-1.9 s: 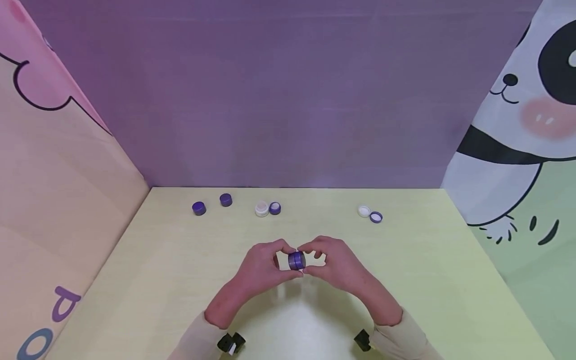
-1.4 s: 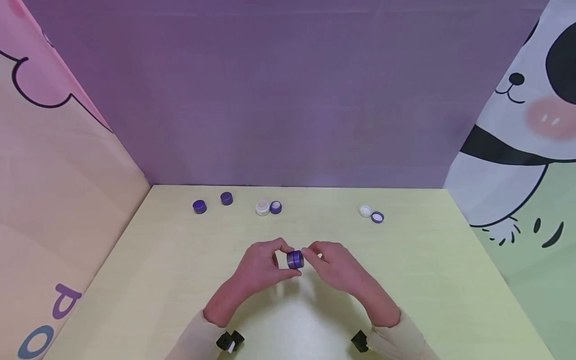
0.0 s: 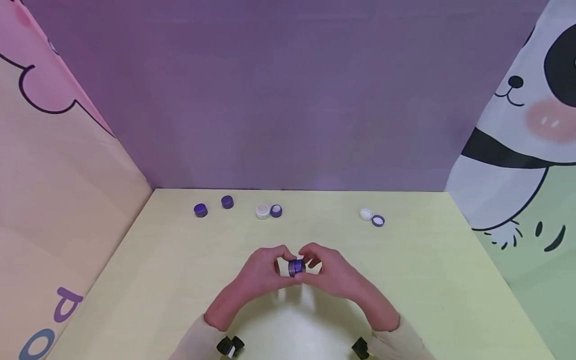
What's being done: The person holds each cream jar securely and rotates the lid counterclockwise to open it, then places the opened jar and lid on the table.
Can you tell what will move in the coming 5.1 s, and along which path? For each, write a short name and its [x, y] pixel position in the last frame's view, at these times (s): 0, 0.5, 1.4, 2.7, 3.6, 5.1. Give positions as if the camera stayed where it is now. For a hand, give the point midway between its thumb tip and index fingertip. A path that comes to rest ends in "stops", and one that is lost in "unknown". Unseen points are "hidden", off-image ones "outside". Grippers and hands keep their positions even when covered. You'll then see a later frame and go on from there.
purple jar lid with white lining: [301, 266] [300, 269] [301, 271] [300, 271] [301, 266] [330, 249]
right hand: [289, 263] [295, 267] [290, 267] [293, 270] [289, 266] [321, 250]

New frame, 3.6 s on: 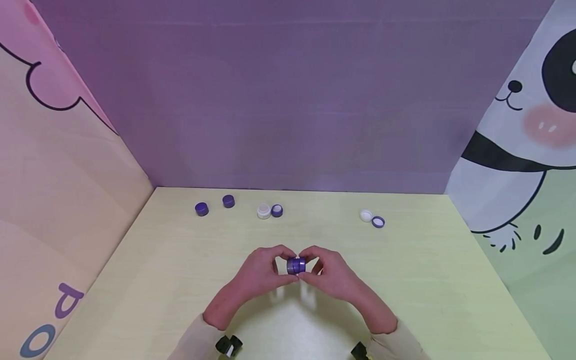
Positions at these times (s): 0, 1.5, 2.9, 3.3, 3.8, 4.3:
purple jar lid with white lining: [302, 265] [331, 248] [367, 225] stops
right hand: [291, 265] [321, 250] [356, 225] stops

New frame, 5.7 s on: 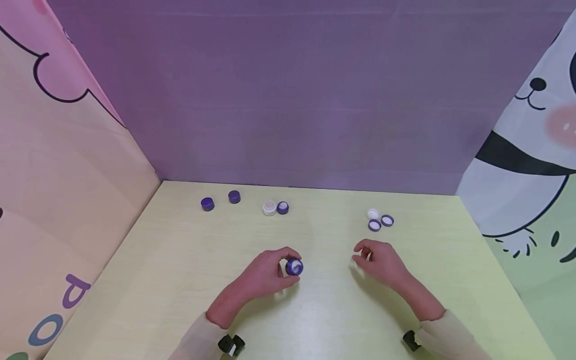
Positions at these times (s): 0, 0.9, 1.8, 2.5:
small purple cream jar: [294, 267] [284, 247] [279, 216] [278, 215]
left hand: [291, 267] [280, 247] [274, 216] [273, 216]
right hand: [345, 254] [337, 266] stops

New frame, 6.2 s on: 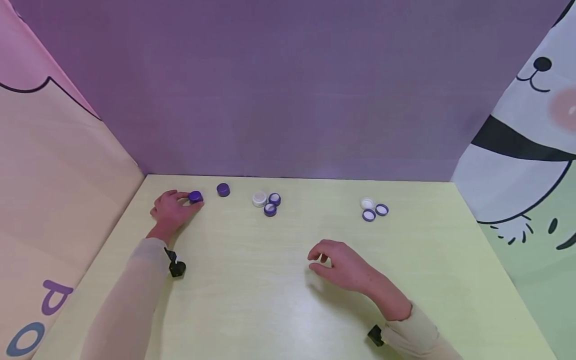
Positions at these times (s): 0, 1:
small purple cream jar: [195, 200] [213, 206]
purple jar lid with white lining: [194, 195] [214, 201]
left hand: [191, 199] [211, 204]

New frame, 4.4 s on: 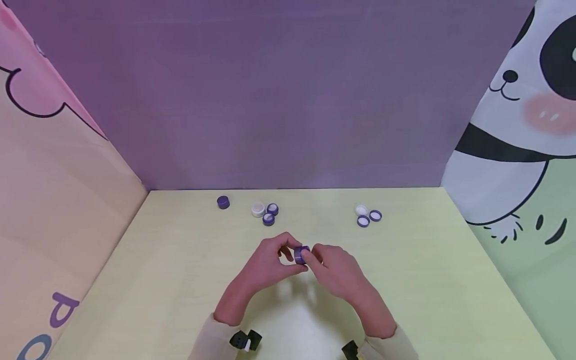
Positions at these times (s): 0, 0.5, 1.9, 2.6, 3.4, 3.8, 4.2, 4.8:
left hand: [297, 257] [294, 259] [291, 261] [291, 263] [293, 263] [295, 267] stops

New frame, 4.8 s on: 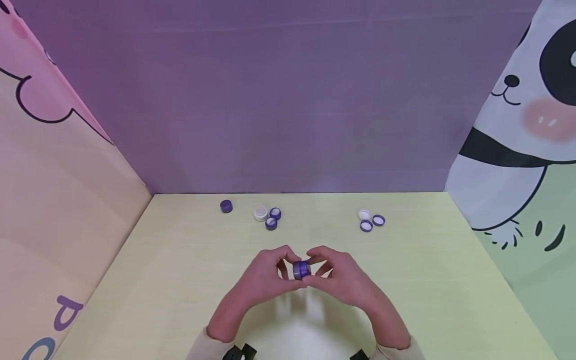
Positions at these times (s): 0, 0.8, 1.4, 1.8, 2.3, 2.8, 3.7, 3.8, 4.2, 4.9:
purple jar lid with white lining: [306, 268] [307, 271] [306, 267] [306, 267] [306, 272] [305, 268] [312, 265] [314, 264] [319, 263] [338, 255]
right hand: [297, 263] [301, 269] [296, 270] [299, 262] [301, 272] [294, 273] [301, 265] [301, 263] [308, 261] [326, 255]

